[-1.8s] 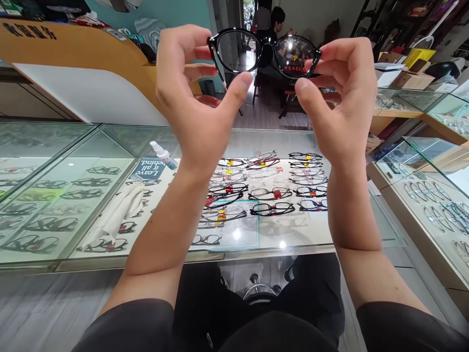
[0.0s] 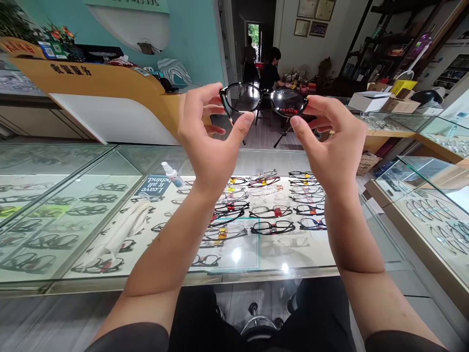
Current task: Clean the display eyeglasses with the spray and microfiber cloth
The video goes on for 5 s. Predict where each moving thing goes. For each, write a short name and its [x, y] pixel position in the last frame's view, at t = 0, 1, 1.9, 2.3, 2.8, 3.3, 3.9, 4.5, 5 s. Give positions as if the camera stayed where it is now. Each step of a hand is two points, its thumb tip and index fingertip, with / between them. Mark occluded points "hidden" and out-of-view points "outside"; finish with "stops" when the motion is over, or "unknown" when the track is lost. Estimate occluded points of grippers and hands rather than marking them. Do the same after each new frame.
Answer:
left hand: [254, 117]/[222, 89] [258, 120]/[225, 91] [257, 121]/[234, 94] [255, 126]/[234, 100] [255, 123]/[230, 96] [255, 121]/[225, 94] [258, 124]/[231, 92] [248, 125]/[214, 84] [246, 120]/[221, 81]
right hand: [289, 121]/[299, 103] [287, 128]/[296, 109] [291, 119]/[311, 89] [293, 119]/[308, 92] [290, 121]/[303, 96] [285, 126]/[292, 106] [292, 120]/[307, 92] [295, 122]/[304, 86] [293, 125]/[299, 89]

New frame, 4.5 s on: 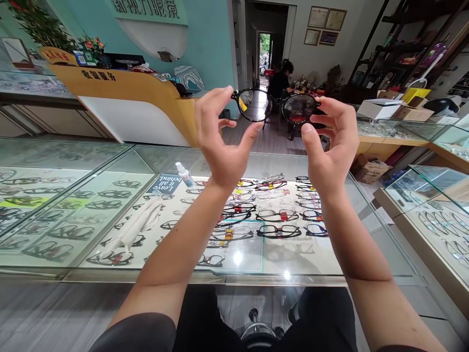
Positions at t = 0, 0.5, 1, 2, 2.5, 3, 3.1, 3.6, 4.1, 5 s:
black round-frame eyeglasses: [277, 107] [275, 106] [272, 110] [284, 114] [296, 154] [286, 179] [285, 180] [285, 184] stops
left hand: [263, 130]/[233, 91] [260, 125]/[238, 88] [263, 136]/[238, 98] [269, 141]/[235, 99] [279, 170]/[256, 137] [278, 186]/[271, 166] [278, 188]/[274, 168] [279, 189]/[276, 167] [281, 191]/[271, 164] [282, 188]/[278, 190]
right hand: [307, 128]/[317, 95] [306, 131]/[313, 98] [318, 121]/[313, 95] [338, 111]/[306, 106] [343, 151]/[309, 145] [297, 183]/[294, 177] [293, 184]/[289, 181] [290, 186]/[285, 186] [289, 186]/[283, 185] [316, 170]/[305, 175]

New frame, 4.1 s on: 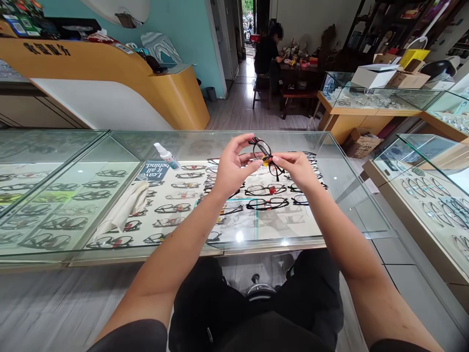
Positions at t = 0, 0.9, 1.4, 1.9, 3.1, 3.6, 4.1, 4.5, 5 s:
black round-frame eyeglasses: [266, 158] [267, 159] [266, 177] stops
clear-frame eyeglasses: [263, 170] [263, 170] [263, 170] [267, 168] [265, 140] [264, 154] [269, 153] [266, 152] [265, 150]
left hand: [263, 164]/[252, 137] [266, 163]/[264, 166] [265, 176]/[265, 177] [266, 172]/[264, 173] [263, 147]/[259, 149] [262, 157]/[259, 160] [268, 163]/[262, 165] [263, 158]/[257, 161] [262, 159]/[257, 162]
right hand: [271, 157]/[267, 158] [298, 140]/[289, 147] [297, 138]/[307, 158] [298, 139]/[310, 159] [295, 146]/[298, 155] [271, 166]/[278, 161] [268, 169]/[279, 164] [275, 165]/[278, 160] [295, 149]/[288, 146]

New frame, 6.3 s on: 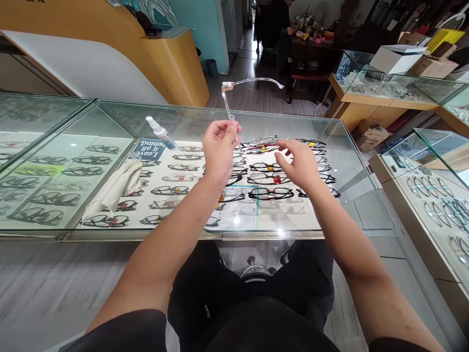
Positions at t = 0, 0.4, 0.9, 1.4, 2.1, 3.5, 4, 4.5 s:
clear-frame eyeglasses: [232, 113] [265, 133] [279, 135] [289, 129] [277, 137] stops
small spray bottle: [161, 133] [161, 133] [161, 133] [161, 133] [227, 144] [256, 159] [200, 140] [159, 127]
left hand: [237, 120]/[234, 127] [270, 145]/[262, 146] [194, 109]/[180, 105] [180, 132]/[167, 130] [193, 106]/[237, 156] [265, 153]/[249, 174] unknown
right hand: [277, 154]/[274, 146] [262, 161]/[264, 142] [270, 154]/[267, 143] [279, 145]/[277, 137] [277, 152]/[265, 144] [283, 145]/[269, 142] [286, 144]/[272, 141] [285, 144]/[273, 141]

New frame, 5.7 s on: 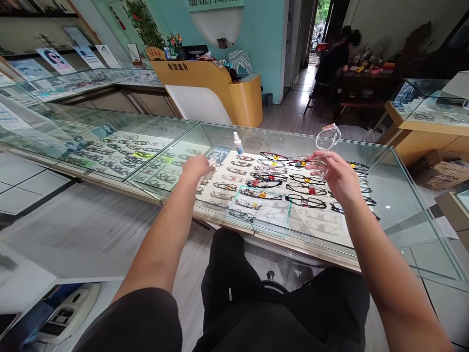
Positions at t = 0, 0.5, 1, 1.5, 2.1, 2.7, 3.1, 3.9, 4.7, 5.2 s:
clear-frame eyeglasses: [323, 152] [327, 152] [330, 151] [333, 149] [337, 146] [335, 147] [336, 147] [332, 150] [331, 150] [324, 154]
cream microfiber cloth: [207, 166] [192, 162] [243, 156] [309, 162] [311, 170] [314, 179] [319, 188] [335, 184] [316, 163] [313, 154]
left hand: [217, 171]/[209, 165] [189, 134]/[196, 148] [239, 132]/[239, 137] [301, 140]/[291, 146] [308, 149]/[296, 158] [309, 170]/[295, 170] [309, 183]/[299, 182] [313, 185]/[310, 185] [301, 154]/[294, 158] [304, 145]/[290, 143]
right hand: [325, 157]/[315, 155] [328, 157]/[318, 155] [331, 156]/[320, 154] [335, 154]/[323, 152] [346, 152]/[330, 151] [342, 152]/[326, 153] [344, 154]/[328, 154] [342, 155]/[324, 158] [341, 155]/[324, 158] [332, 158]/[316, 162]

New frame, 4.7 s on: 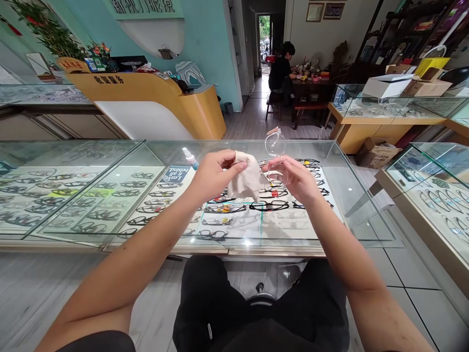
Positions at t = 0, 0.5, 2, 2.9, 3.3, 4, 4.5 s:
clear-frame eyeglasses: [275, 156] [269, 160] [261, 164] [254, 166] [256, 164] [254, 168] [259, 164]
cream microfiber cloth: [248, 176] [245, 167] [257, 160] [263, 161] [261, 161] [258, 161] [262, 157]
left hand: [248, 164]/[245, 169] [250, 155]/[239, 154] [250, 154]/[257, 163] [262, 163]/[260, 165] [263, 160]/[258, 167] [259, 155]/[259, 164] [264, 165]/[263, 151]
right hand: [283, 159]/[270, 165] [276, 164]/[264, 170] [261, 170]/[253, 178] [260, 173]/[252, 186] [262, 172]/[252, 181] [258, 174]/[251, 188] [268, 167]/[261, 178]

